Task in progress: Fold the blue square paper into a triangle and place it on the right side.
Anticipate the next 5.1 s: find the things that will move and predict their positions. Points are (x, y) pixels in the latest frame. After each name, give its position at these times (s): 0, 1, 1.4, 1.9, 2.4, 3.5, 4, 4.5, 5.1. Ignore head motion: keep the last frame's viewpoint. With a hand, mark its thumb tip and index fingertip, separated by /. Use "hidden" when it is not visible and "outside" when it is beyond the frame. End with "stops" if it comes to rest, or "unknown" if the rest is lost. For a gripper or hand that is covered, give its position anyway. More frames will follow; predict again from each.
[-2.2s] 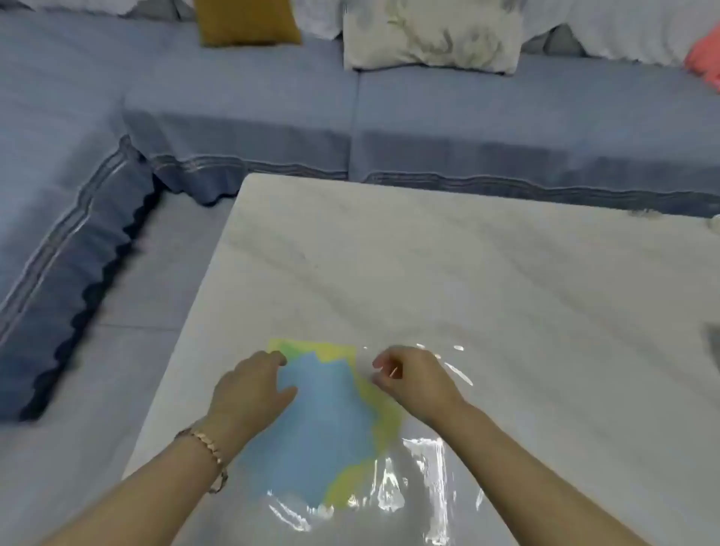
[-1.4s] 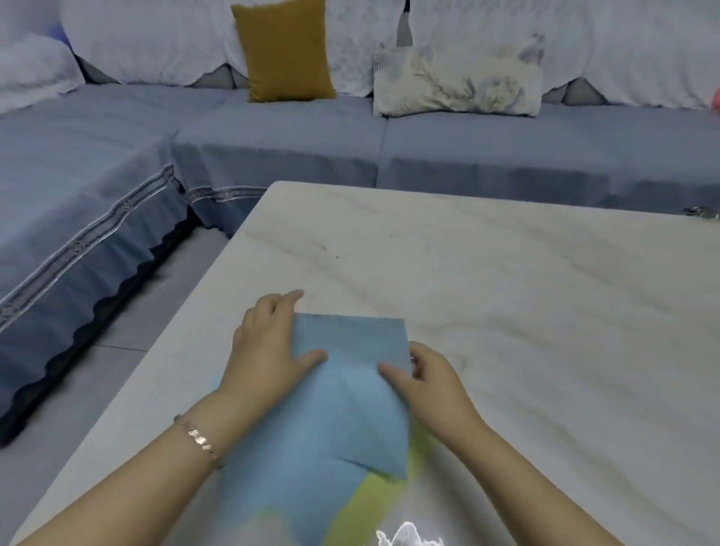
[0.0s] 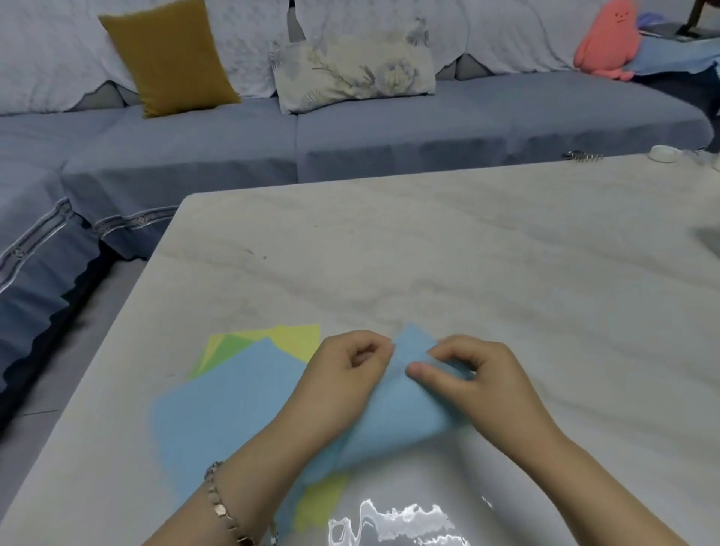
blue square paper: (399, 405) (415, 414) (415, 408) (434, 386) (432, 387) (438, 388) (431, 386) (444, 371) (482, 341)
blue square paper: (231, 419) (231, 419) (231, 419) (231, 419) (231, 419) (231, 419) (231, 419) (231, 419) (237, 441)
left hand: (395, 340)/(403, 361) (408, 376)/(410, 363) (405, 369)/(414, 369) (411, 347)/(411, 341) (400, 350)/(407, 356) (400, 353)/(407, 355) (399, 351)/(407, 354) (382, 338)/(370, 305) (273, 432)/(287, 375)
right hand: (402, 368)/(416, 380) (422, 374)/(424, 358) (423, 364)/(423, 354) (419, 338)/(412, 338) (425, 386)/(423, 380) (506, 365)/(509, 363) (405, 473)/(437, 395) (390, 449)/(394, 395) (349, 417)/(331, 375)

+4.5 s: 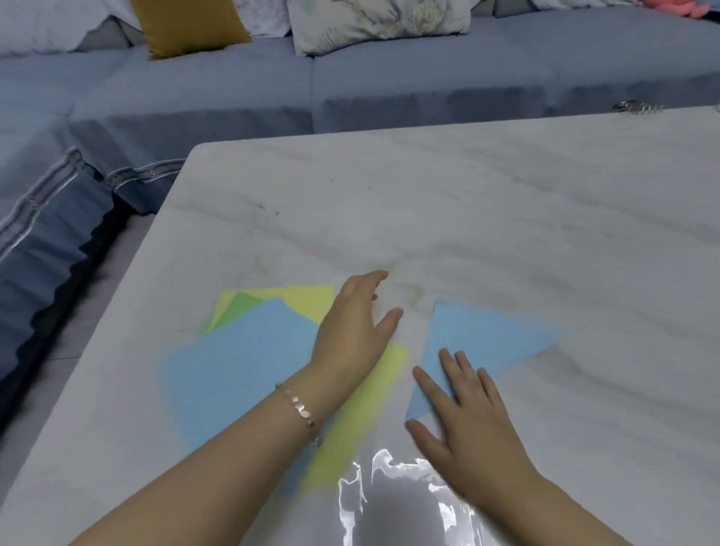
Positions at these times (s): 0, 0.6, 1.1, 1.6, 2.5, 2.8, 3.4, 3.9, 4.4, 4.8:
blue square paper: (472, 343) (518, 316) stops
blue square paper: (242, 377) (271, 403) (361, 388) (367, 383) (340, 369) (361, 379) (345, 368) (374, 370) (410, 351) (434, 339)
left hand: (401, 303)/(389, 268) (284, 393)/(299, 337) (318, 343)/(304, 319) (354, 326)/(344, 311) (348, 311)/(336, 315) (379, 343)/(378, 333) (354, 322)/(340, 294) (384, 311)/(384, 333) (406, 320)/(376, 276) (412, 366)/(406, 318)
right hand: (404, 418)/(411, 363) (363, 384)/(346, 340) (436, 388)/(431, 405) (414, 414)/(411, 418) (397, 396)/(391, 395) (393, 359)/(398, 372) (368, 413)/(374, 422) (399, 338)/(403, 347) (427, 309)/(427, 324) (449, 311)/(455, 316)

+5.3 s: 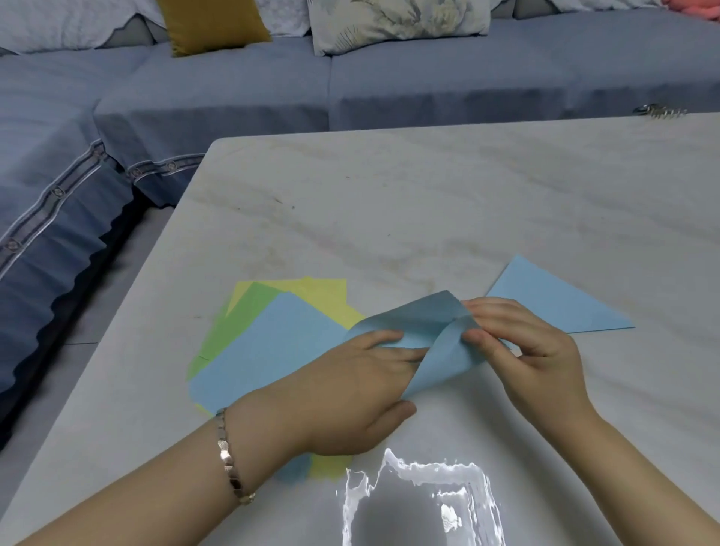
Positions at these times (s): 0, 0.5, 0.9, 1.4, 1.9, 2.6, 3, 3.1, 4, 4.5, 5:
blue square paper: (433, 338) (426, 353) (434, 368) (434, 375) (437, 377) (463, 361) (449, 354) stops
left hand: (422, 392)/(449, 359) (432, 320)/(432, 291) (423, 320)/(425, 299) (427, 336)/(428, 311) (423, 331)/(431, 315) (428, 314)/(430, 317) (413, 306)/(418, 312) stops
right hand: (463, 327)/(453, 315) (438, 328)/(442, 339) (433, 321)/(446, 306) (435, 325)/(443, 315) (441, 323)/(441, 312) (440, 312)/(434, 307) (460, 377)/(454, 367) (473, 388)/(464, 380) (525, 308)/(544, 314) (497, 333)/(522, 308) (439, 382)/(494, 304)

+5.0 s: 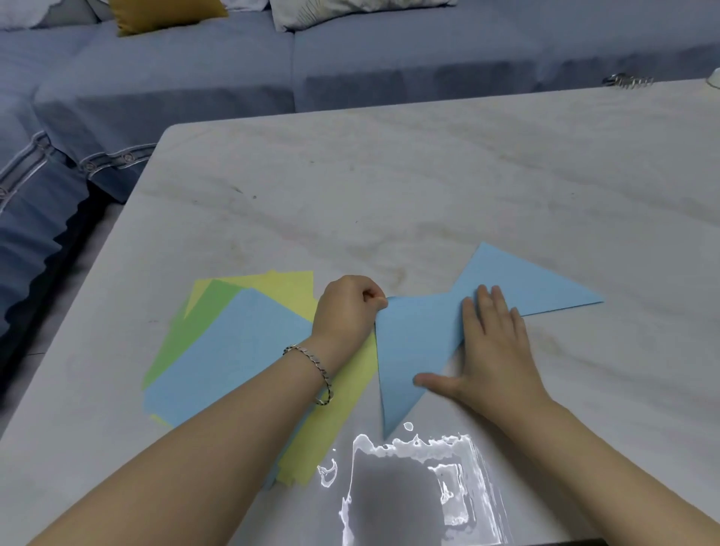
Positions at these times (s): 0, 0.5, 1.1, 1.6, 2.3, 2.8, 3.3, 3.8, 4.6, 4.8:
blue square paper: (419, 341) (410, 319) (486, 285) (493, 280) stops
blue square paper: (234, 351) (234, 351) (268, 385) (253, 364) (286, 304) (361, 365) (382, 370) (384, 365) (390, 370) (391, 370)
left hand: (378, 298)/(384, 306) (367, 276)/(373, 282) (263, 360)/(209, 316) (226, 313)/(217, 314) (224, 247)/(229, 251) (333, 342)/(344, 343) (368, 337)/(370, 314) (365, 326)/(367, 307) (364, 328)/(374, 318) (368, 329)/(372, 317)
right hand: (411, 372)/(464, 289) (415, 368)/(428, 322) (454, 330)/(447, 315) (339, 407)/(316, 357) (364, 361)/(337, 322) (382, 333)/(389, 341) (380, 324)/(400, 305) (392, 316)/(395, 299) (400, 310)/(398, 305) (401, 313)/(399, 309)

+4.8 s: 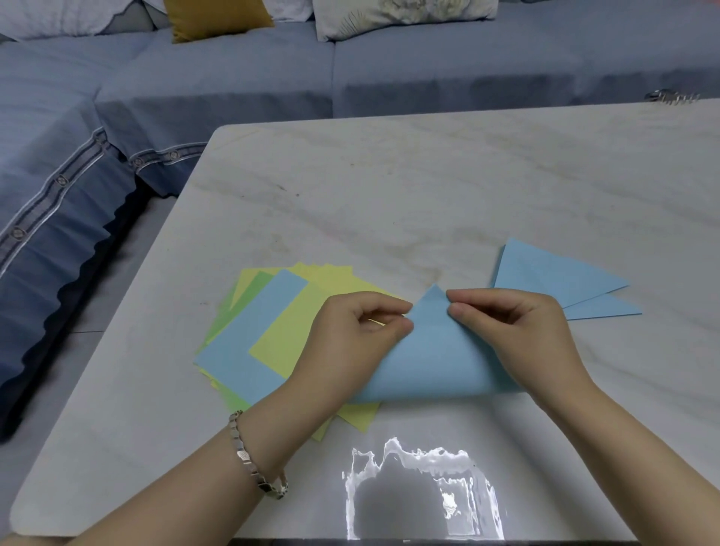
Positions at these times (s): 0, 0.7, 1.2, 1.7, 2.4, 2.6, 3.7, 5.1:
blue square paper: (434, 358) (428, 339) (438, 342) (442, 336) (424, 346) (423, 347) (418, 345) (483, 287)
left hand: (413, 319)/(420, 307) (423, 293)/(424, 298) (414, 300)/(415, 306) (411, 302)/(414, 305) (391, 308)/(393, 317) (391, 310)/(393, 317) (389, 309)/(390, 317) (411, 260)/(405, 247)
right hand: (445, 306)/(447, 300) (442, 357)/(437, 346) (442, 400)/(442, 385) (453, 386)/(455, 373) (439, 377)/(433, 380) (443, 387)/(458, 375) (466, 340)/(485, 318) (485, 318)/(483, 295)

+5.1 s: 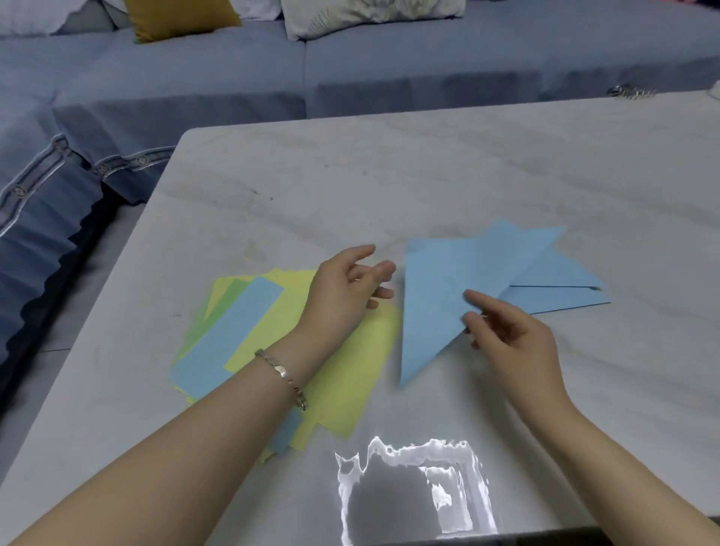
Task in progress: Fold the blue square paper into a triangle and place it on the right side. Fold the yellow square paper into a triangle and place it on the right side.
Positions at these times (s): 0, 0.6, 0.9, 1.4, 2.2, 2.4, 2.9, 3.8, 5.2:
blue square paper: (456, 287) (504, 281) stops
yellow square paper: (343, 371) (326, 356) (315, 353) (332, 353) (378, 358) (388, 360) (392, 363) (393, 383) (408, 373)
left hand: (387, 262)/(380, 248) (318, 349)/(263, 293) (275, 323)/(267, 319) (299, 338)/(306, 319) (374, 316)/(370, 307) (377, 315)/(381, 303) (384, 322)/(386, 308) (383, 326)/(388, 330) (406, 313)/(399, 313)
right hand: (462, 316)/(459, 293) (384, 380)/(366, 347) (363, 412)/(339, 367) (380, 372)/(364, 377) (401, 320)/(411, 305) (405, 312)/(409, 298) (404, 323)/(410, 306) (401, 330)/(402, 321) (398, 310)/(391, 309)

